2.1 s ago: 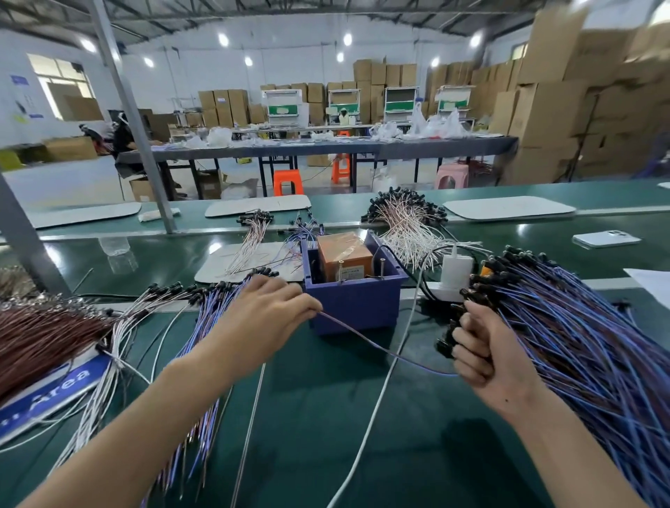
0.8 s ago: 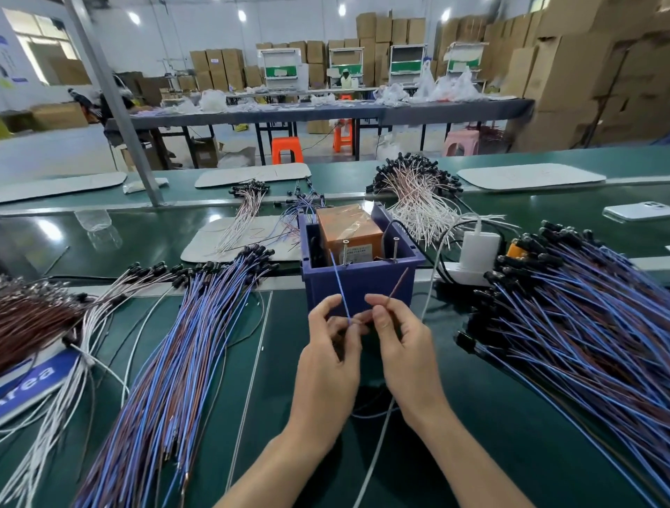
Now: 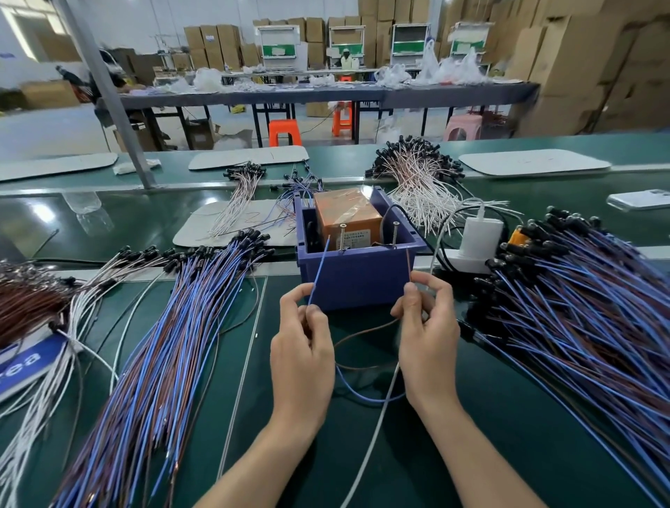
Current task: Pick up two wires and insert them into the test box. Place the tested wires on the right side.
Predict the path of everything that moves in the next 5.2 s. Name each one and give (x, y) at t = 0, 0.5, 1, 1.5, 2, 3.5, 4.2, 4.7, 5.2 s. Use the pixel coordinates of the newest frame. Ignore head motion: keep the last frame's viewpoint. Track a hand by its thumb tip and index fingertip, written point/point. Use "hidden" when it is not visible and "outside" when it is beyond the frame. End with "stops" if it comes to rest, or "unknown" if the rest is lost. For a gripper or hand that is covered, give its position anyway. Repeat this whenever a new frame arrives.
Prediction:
blue and brown wire pair with black indicator lamp: (364, 398) (363, 400) (363, 403) (363, 403) (363, 404) outside outside hidden hidden
left hand: (315, 307)/(325, 289) (318, 308)/(327, 292) (321, 311)/(329, 296) (321, 312)/(330, 296) (321, 312)/(329, 295) outside (630, 180)/(652, 188) (533, 291)/(531, 298) (307, 346)/(307, 338)

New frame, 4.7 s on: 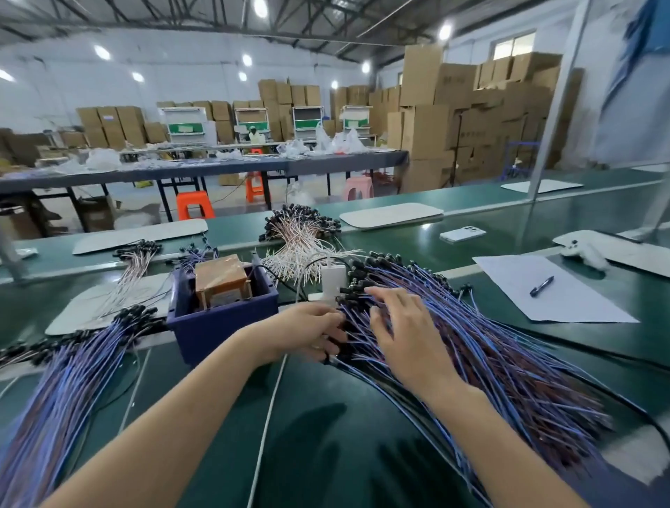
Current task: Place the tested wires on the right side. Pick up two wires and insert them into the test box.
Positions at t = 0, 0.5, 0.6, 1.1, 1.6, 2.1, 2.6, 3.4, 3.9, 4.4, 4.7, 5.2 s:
blue and brown wire pair with black indicator lamp: hidden hidden hidden hidden hidden hidden (205, 344) (208, 369) (215, 424) (216, 435) (210, 442) (211, 419)
left hand: (342, 313)/(347, 319) (181, 400)/(184, 394) (179, 400)/(179, 388) (155, 383)/(144, 379) (126, 370)/(119, 372) (104, 350)/(91, 354) (196, 356)/(190, 357) (141, 355)/(143, 344) (194, 372)/(200, 355) (207, 382)/(209, 378) (200, 370)/(203, 373) (162, 360)/(166, 356)
right hand: (372, 310)/(367, 292) (192, 386)/(184, 382) (193, 383)/(188, 382) (208, 373)/(199, 378) (211, 370)/(196, 377) (214, 365)/(199, 372) (269, 323)/(238, 334) (283, 317)/(272, 334) (235, 344)/(215, 338) (222, 342)/(203, 346) (212, 354)/(194, 359) (256, 327)/(250, 315)

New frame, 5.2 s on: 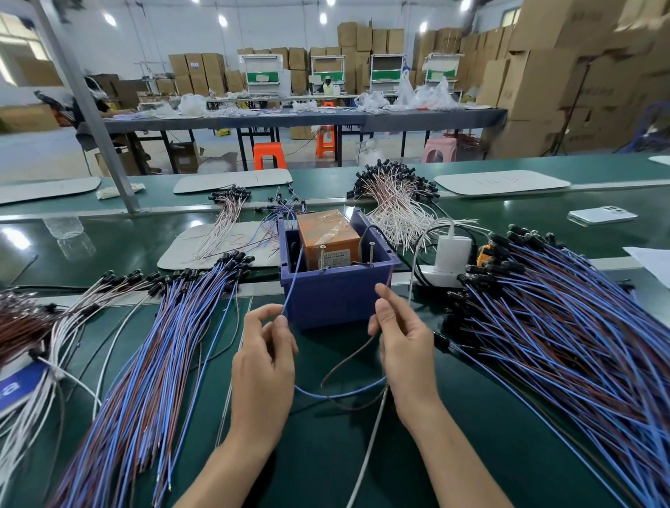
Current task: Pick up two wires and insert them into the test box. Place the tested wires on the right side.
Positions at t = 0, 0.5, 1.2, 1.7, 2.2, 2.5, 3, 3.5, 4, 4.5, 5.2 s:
blue and brown wire pair with black indicator lamp: (333, 396) (333, 397) (330, 401) (329, 402) (322, 405) (335, 405) (442, 339) (574, 167) hidden hidden hidden
left hand: (283, 320)/(289, 317) (287, 324)/(292, 321) (292, 329)/(295, 327) (293, 328)/(297, 326) (263, 326)/(258, 308) (316, 339)/(321, 327) (482, 330)/(479, 302) (497, 102)/(508, 117) (546, 222)/(519, 268) (351, 327)/(333, 357) (235, 298)/(222, 302)
right hand: (380, 299)/(374, 284) (386, 301)/(379, 295) (386, 301)/(379, 293) (386, 301)/(381, 292) (389, 310)/(373, 300) (407, 308)/(383, 305) (471, 215)/(435, 229) (607, 225)/(573, 211) outside (384, 315)/(369, 291) (347, 330)/(330, 321)

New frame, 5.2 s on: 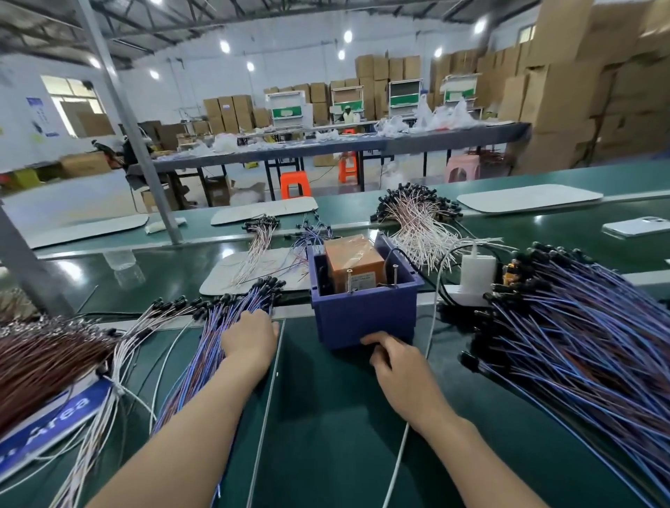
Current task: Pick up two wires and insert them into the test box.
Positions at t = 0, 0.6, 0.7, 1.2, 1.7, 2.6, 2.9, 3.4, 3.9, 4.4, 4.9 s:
blue and brown wire pair with black indicator lamp: hidden (317, 406) (318, 406) (354, 353) (367, 427) (361, 402) stops
left hand: (269, 320)/(258, 325) (399, 367)/(388, 376) (406, 378)/(395, 381) (283, 329)/(281, 316) (330, 353)/(357, 324) (308, 340)/(317, 335) (310, 343)/(316, 331) (315, 344)/(321, 335) (317, 344)/(324, 335) stops
right hand: (376, 349)/(358, 341) (455, 308)/(426, 304) (450, 310)/(430, 307) (448, 313)/(421, 311) (378, 341)/(354, 343) (413, 320)/(399, 311) (423, 318)/(410, 311) (420, 311)/(411, 305) stops

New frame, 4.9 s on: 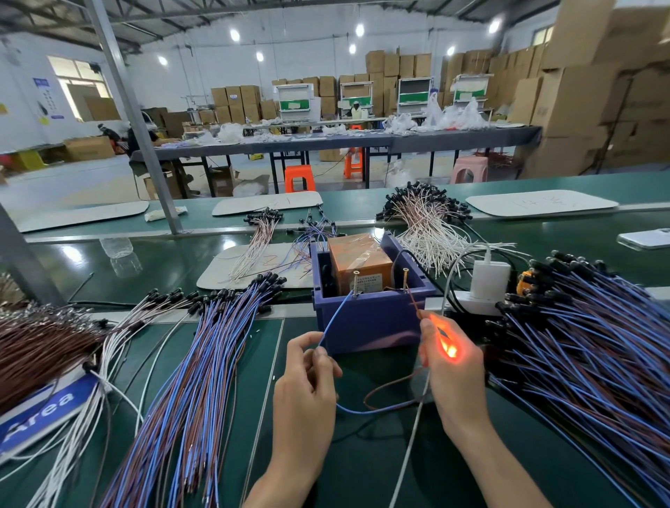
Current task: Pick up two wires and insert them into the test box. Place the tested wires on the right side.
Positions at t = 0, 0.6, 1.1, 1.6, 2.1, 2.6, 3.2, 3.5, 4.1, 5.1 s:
blue and brown wire pair with black indicator lamp: (364, 412) (363, 411) (362, 406) (368, 398) (495, 339) (591, 238) hidden hidden hidden hidden
left hand: (322, 351)/(330, 340) (319, 350)/(326, 340) (312, 348)/(308, 328) (323, 359)/(318, 331) (531, 326)/(532, 328) (510, 159)/(522, 174) (530, 299)/(524, 343) (441, 343)/(435, 382) (253, 338)/(247, 325) (204, 335)/(195, 343)
right hand: (427, 321)/(416, 313) (426, 321)/(416, 314) (432, 332)/(420, 318) (441, 344)/(425, 333) (568, 206)/(538, 165) (637, 270)/(609, 273) outside (526, 358)/(510, 334) (376, 377)/(361, 369) (383, 376)/(366, 371)

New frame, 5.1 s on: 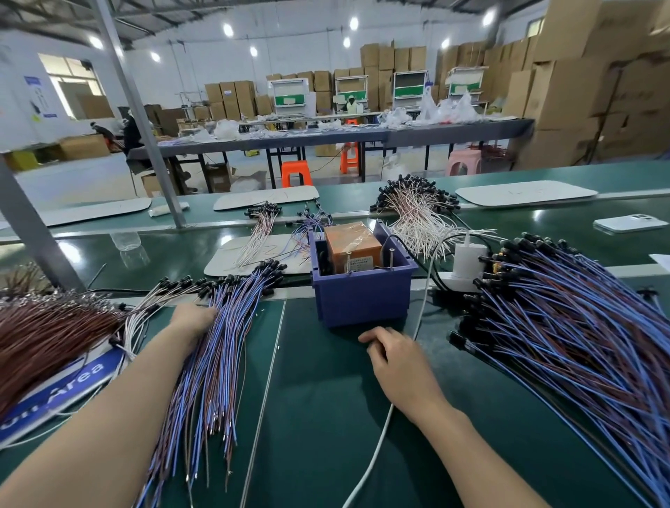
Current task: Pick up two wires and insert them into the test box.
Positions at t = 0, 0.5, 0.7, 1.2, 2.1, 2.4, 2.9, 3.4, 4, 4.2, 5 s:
blue and brown wire pair with black indicator lamp: hidden hidden hidden hidden (385, 354) (357, 372) (321, 429) (368, 435) (376, 414) (370, 382) (370, 363)
left hand: (215, 314)/(206, 322) (199, 314)/(202, 312) (195, 314)/(203, 312) (191, 304)/(200, 313) (375, 349)/(379, 340) (277, 313)/(309, 277) (353, 301)/(370, 280) (363, 325)/(365, 306) (357, 332)/(368, 311) (338, 321)/(340, 299) (307, 322)/(307, 301)
right hand: (373, 342)/(359, 339) (374, 342)/(359, 341) (375, 342)/(359, 341) (377, 343)/(361, 342) (487, 306)/(468, 310) (456, 318)/(436, 325) (358, 322)/(337, 345) (370, 321)/(355, 332) (384, 313)/(360, 325) (426, 301)/(387, 310) (430, 305)/(420, 306)

